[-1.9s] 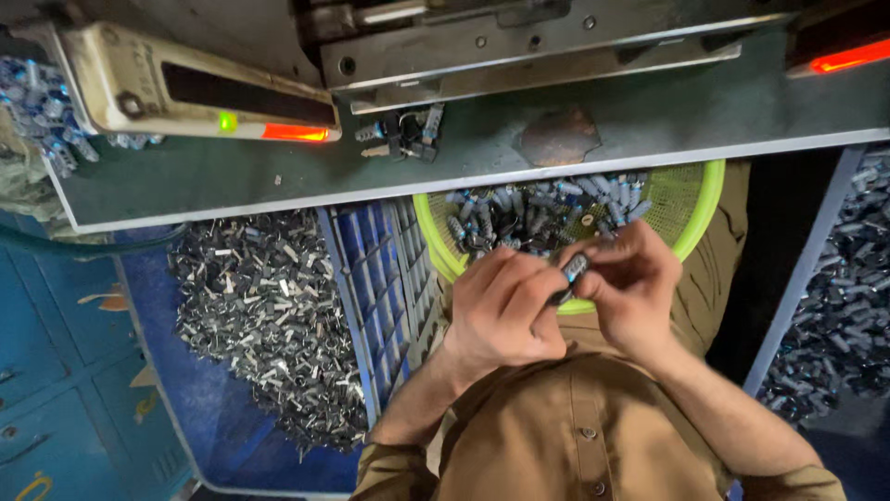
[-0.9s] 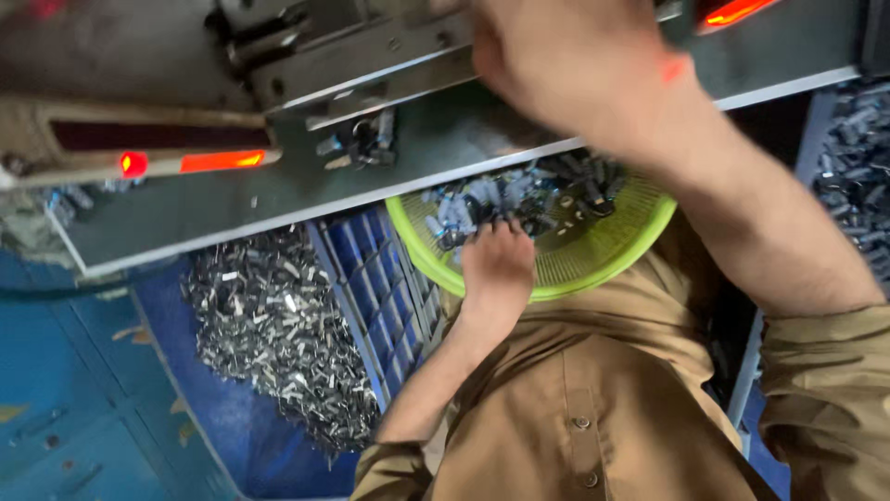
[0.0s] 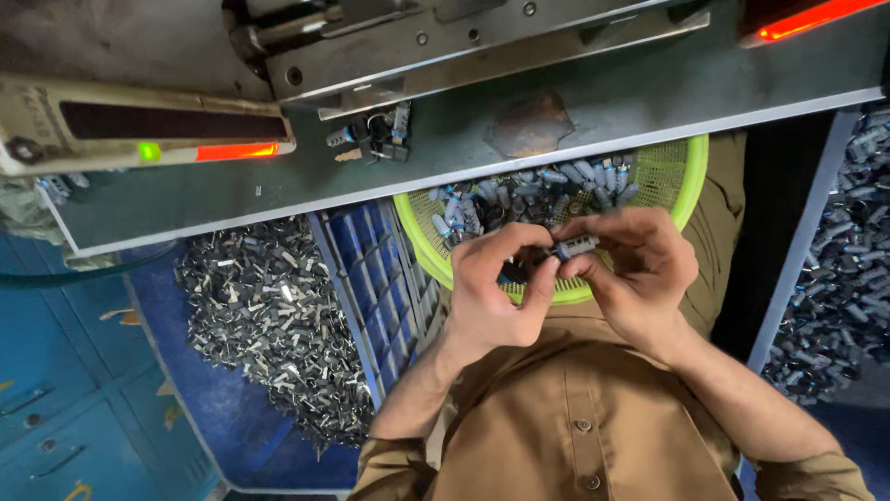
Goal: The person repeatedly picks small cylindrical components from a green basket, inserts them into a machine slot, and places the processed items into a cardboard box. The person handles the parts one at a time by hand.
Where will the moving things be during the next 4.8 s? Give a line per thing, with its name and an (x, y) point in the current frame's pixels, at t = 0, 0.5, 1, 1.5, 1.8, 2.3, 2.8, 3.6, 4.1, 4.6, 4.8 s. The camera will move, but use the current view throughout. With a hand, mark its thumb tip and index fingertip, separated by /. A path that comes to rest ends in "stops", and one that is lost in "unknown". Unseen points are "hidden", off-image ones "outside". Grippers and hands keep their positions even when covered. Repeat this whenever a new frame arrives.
grey lock cylinder with blue end: (576, 246) (563, 116) hidden hidden hidden hidden hidden hidden hidden hidden hidden
grey lock cylinder with blue end: hidden hidden hidden (556, 251) (552, 252) (509, 86) hidden hidden hidden hidden hidden
grey lock cylinder with blue end: hidden hidden hidden hidden hidden hidden hidden (579, 256) (585, 203) hidden hidden
black-headed key: (535, 256) (474, 267) hidden hidden hidden hidden hidden hidden hidden hidden hidden
black-headed key: hidden hidden hidden (520, 269) (542, 286) hidden hidden hidden hidden hidden hidden
black-headed key: hidden hidden hidden hidden hidden hidden hidden (547, 274) (491, 264) hidden hidden
left hand: (553, 260)/(549, 243) (469, 270)/(492, 272) (461, 304)/(486, 307) (531, 260)/(530, 248) (526, 286)/(545, 270) (522, 296)/(531, 263) (525, 247)/(525, 246) (539, 270)/(545, 252) (492, 262)/(494, 254) (442, 299)/(480, 290) (456, 289)/(488, 281)
right hand: (571, 252)/(599, 222) (565, 141)/(577, 100) (542, 97)/(549, 48) (568, 251)/(583, 235) (563, 266)/(578, 240) (538, 107)/(510, 81) (560, 58)/(539, 49) (588, 267)/(608, 249) (589, 219)/(625, 191) outside (556, 15)/(536, 22)

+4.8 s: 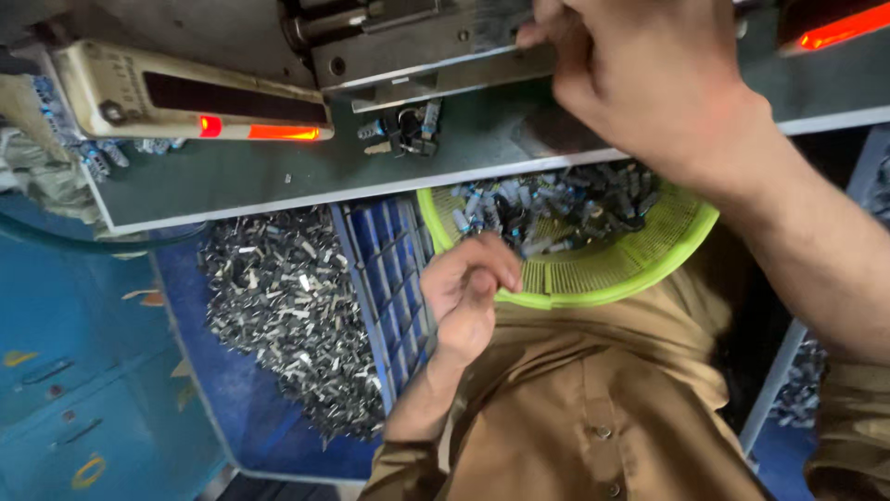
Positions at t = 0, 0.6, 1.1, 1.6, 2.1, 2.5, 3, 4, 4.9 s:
grey lock cylinder with blue end: hidden hidden (577, 245) (585, 255) (663, 35) (562, 14) outside hidden hidden
black-headed key: hidden hidden (538, 246) (553, 278) (413, 241) hidden hidden hidden hidden
left hand: (478, 283)/(508, 279) (506, 282)/(513, 283) (559, 260)/(541, 239) (549, 272)/(553, 255) (419, 211)/(420, 196) (408, 168)/(399, 153) (561, 284)/(571, 246) (507, 253)/(510, 225) (517, 249)/(519, 226)
right hand: (594, 22)/(573, 27) (566, 67)/(530, 61) (588, 254)/(601, 244) (585, 260)/(612, 242) (645, 66)/(630, 94) (517, 31)/outside (647, 255)/(650, 247) (604, 234)/(596, 201) (542, 273)/(552, 241)

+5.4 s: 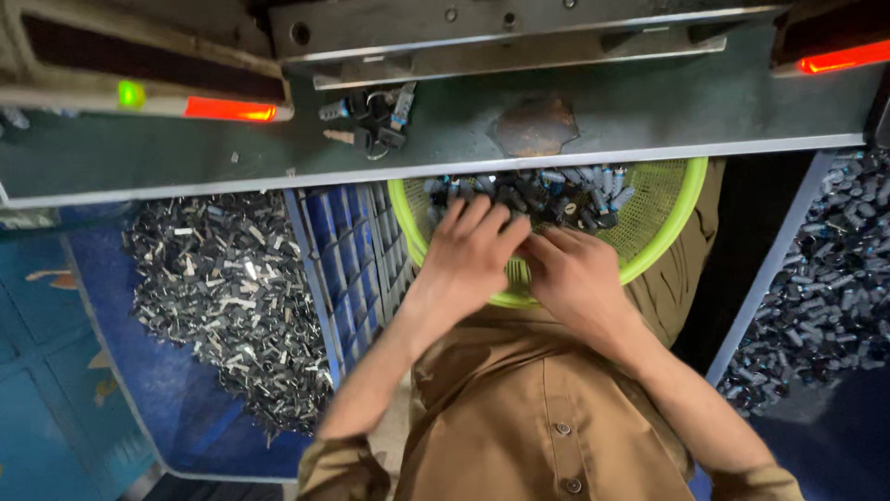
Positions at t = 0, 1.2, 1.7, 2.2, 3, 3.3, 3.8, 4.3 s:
grey lock cylinder with blue end: hidden hidden hidden hidden hidden (581, 266) (609, 228) outside
black-headed key: hidden hidden hidden hidden hidden (540, 268) (499, 323) hidden
left hand: (498, 247)/(512, 234) (499, 467)/(497, 429) unknown
right hand: (521, 259)/(523, 238) (586, 218)/(597, 209) (573, 30)/(584, 6) (611, 116)/(633, 77) (564, 257)/(542, 244) (570, 273)/(584, 250) (595, 240)/(624, 217) outside

